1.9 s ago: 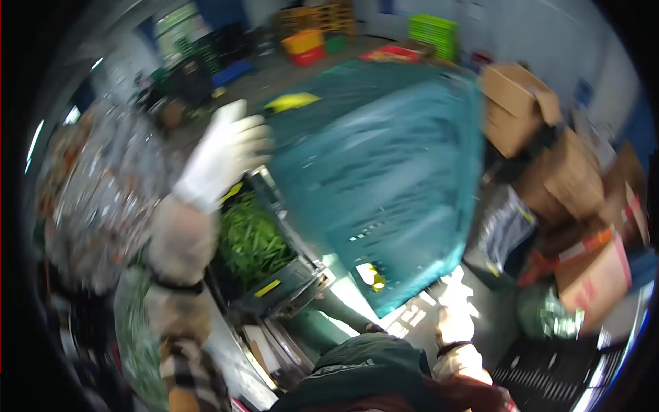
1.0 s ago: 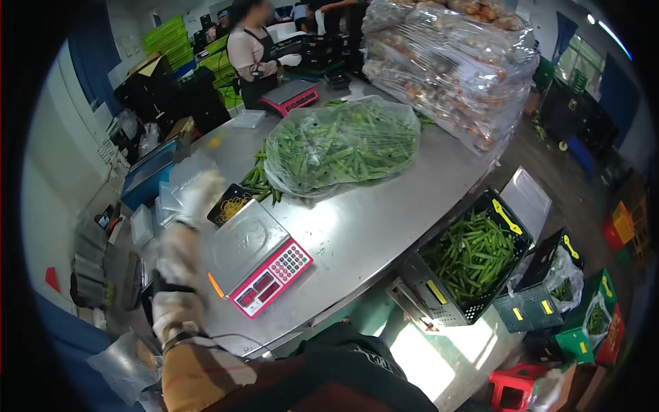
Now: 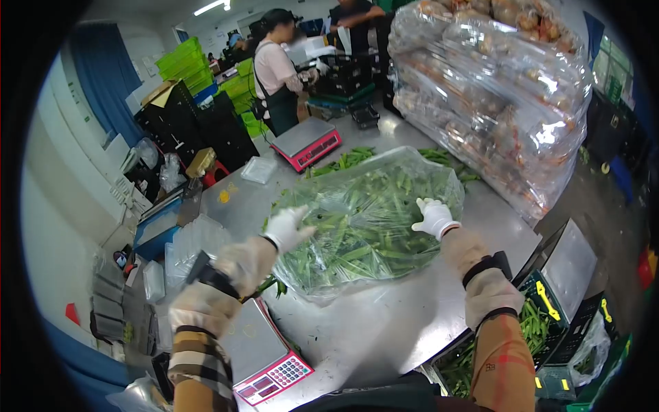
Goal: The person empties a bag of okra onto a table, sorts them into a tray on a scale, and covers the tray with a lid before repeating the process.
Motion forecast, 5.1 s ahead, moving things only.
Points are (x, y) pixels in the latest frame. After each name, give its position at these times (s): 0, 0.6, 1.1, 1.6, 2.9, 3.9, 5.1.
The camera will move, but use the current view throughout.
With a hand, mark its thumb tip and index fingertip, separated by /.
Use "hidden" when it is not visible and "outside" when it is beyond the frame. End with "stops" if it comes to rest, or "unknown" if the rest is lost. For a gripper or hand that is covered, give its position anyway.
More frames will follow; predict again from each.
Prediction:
large clear plastic bag: (362, 219) (369, 199) (338, 131) hidden (345, 100) (374, 200) (340, 177)
left hand: (309, 231)/(306, 209) (333, 208)/(325, 195) (250, 116)/(252, 114) unknown
right hand: (416, 224)/(420, 207) (407, 118)/(407, 120) (388, 52)/(385, 51) unknown

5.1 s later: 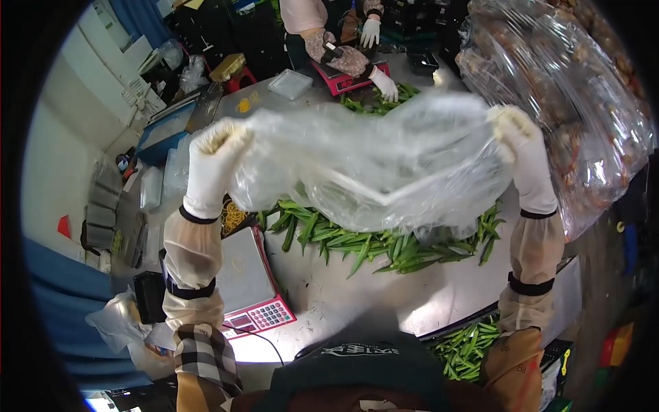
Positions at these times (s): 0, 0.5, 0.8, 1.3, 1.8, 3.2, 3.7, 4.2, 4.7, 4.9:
large clear plastic bag: (371, 165) (487, 179) (452, 301) (426, 382) outside hidden hidden hidden hidden hidden
black plastic tray: (150, 297) (150, 297) (150, 297) (150, 297) (150, 297) (150, 297) (171, 294) (174, 293) (212, 275) (215, 285)
left hand: (253, 137)/(259, 133) (411, 197)/(365, 64) (460, 333)/(484, 287) (401, 409)/(427, 400) outside (321, 405)/(324, 393) (161, 297)/(162, 296) (170, 294)/(172, 291) (194, 305)/(194, 298) (228, 316)/(220, 294)
right hand: (489, 123)/(481, 118) (590, 213)/(586, 187) (522, 370)/(538, 342) (454, 404)/(455, 381) outside outside (343, 397)/(347, 389) (316, 356)/(321, 349) (391, 331)/(399, 324) (417, 302)/(430, 290)

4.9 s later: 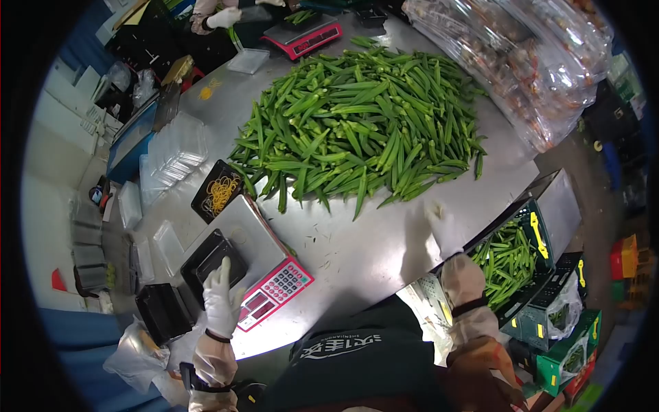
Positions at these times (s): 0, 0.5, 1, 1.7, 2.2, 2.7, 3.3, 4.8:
bunch of okra pods: hidden hidden (334, 225) (322, 251) (324, 244) (322, 242) (326, 245) (350, 221)
left hand: (240, 290)/(228, 259) (391, 169)/(383, 144) (337, 237)/(326, 226) (347, 283)/(337, 266) (328, 261)/(321, 241) (320, 240)/(314, 227) (309, 241)/(318, 229) (348, 217)/(351, 210)
right hand: (426, 213)/(433, 200) (399, 170)/(417, 152) (417, 196)/(418, 176) (337, 231)/(340, 200) (430, 185)/(429, 174) (430, 246)/(436, 234) (409, 236)/(416, 219) (423, 201)/(427, 185)

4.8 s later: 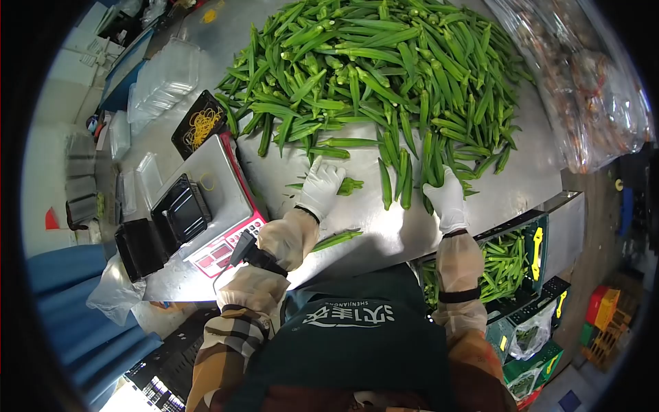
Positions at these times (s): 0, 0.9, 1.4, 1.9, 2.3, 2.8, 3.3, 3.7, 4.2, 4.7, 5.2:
bunch of okra pods: (335, 185) (352, 207) (303, 219) (253, 218) (170, 213) (161, 228) (128, 228) (187, 215) stops
single okra pod: hidden hidden hidden hidden hidden (172, 217) (158, 215) (320, 150) hidden hidden hidden
single okra pod: hidden hidden hidden hidden hidden hidden hidden hidden hidden (219, 191) (166, 204)
left hand: (334, 179)/(339, 173) (305, 193)/(344, 185) (218, 192)/(279, 193) (225, 221)/(240, 203) (163, 228)/(161, 209) (146, 236)/(147, 225) (128, 234)/(120, 223) (187, 235)/(163, 201) (121, 232)/(112, 219) (147, 239)/(141, 229) (179, 231)/(154, 213)
right hand: (426, 184)/(436, 166) (367, 222)/(366, 192) (333, 219)/(312, 211) (249, 237)/(250, 207) (171, 243)/(162, 206) (182, 226)/(165, 205) (166, 214)/(166, 205) (326, 180)/(333, 165) (417, 220)/(430, 207) (236, 208)/(229, 191) (181, 194)/(171, 186)

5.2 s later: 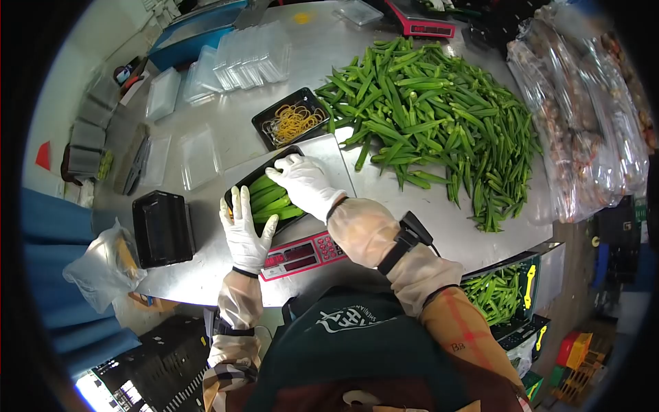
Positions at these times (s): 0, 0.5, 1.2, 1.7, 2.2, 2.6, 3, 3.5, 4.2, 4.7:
single okra pod: (265, 182) (281, 171) hidden hidden hidden hidden hidden hidden hidden hidden
single okra pod: hidden hidden hidden hidden hidden hidden (284, 220) (338, 235) hidden hidden
left hand: (272, 217)/(244, 188) (274, 221)/(256, 183) (212, 230)/(206, 218) (229, 211)/(218, 195) (251, 210)/(248, 197) (250, 210)/(247, 195) (257, 235)/(250, 225) (280, 235)/(274, 213) (252, 216)/(246, 192) (200, 250)/(192, 241)
right hand: (292, 178)/(282, 165) (426, 201)/(430, 184) (284, 183)/(268, 171) (294, 215)/(295, 207) (283, 178)/(281, 177) (281, 173)/(284, 169) (306, 214)/(297, 201) (357, 246)/(354, 227) (418, 199)/(421, 189) (441, 193)/(446, 182)

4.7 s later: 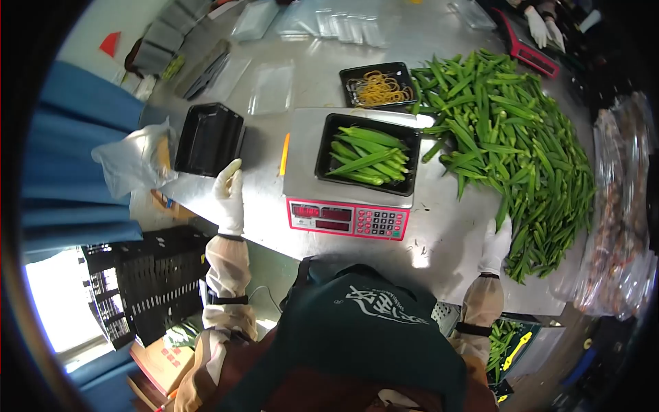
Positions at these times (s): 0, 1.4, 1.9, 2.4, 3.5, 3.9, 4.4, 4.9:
clear plastic lid: (272, 87) (272, 87) (272, 87) (272, 87) (274, 86) (273, 80) (356, 165) (369, 151)
single okra pod: hidden hidden (454, 136) (379, 134) (379, 134) (379, 134) hidden hidden
left hand: (241, 173)/(237, 162) (233, 155)/(233, 145) (246, 150)/(246, 140) (264, 149)/(264, 138) (290, 98)/(288, 95) (265, 78)/(265, 72) (335, 115)/(348, 114) (336, 130)/(338, 105)
right hand: (492, 220)/(500, 212) (492, 192)/(495, 188) (471, 157)/(473, 148) (417, 151)/(418, 132) (454, 197)/(454, 186) (471, 211)/(472, 199) (410, 157)/(438, 121) (412, 138)/(424, 119)

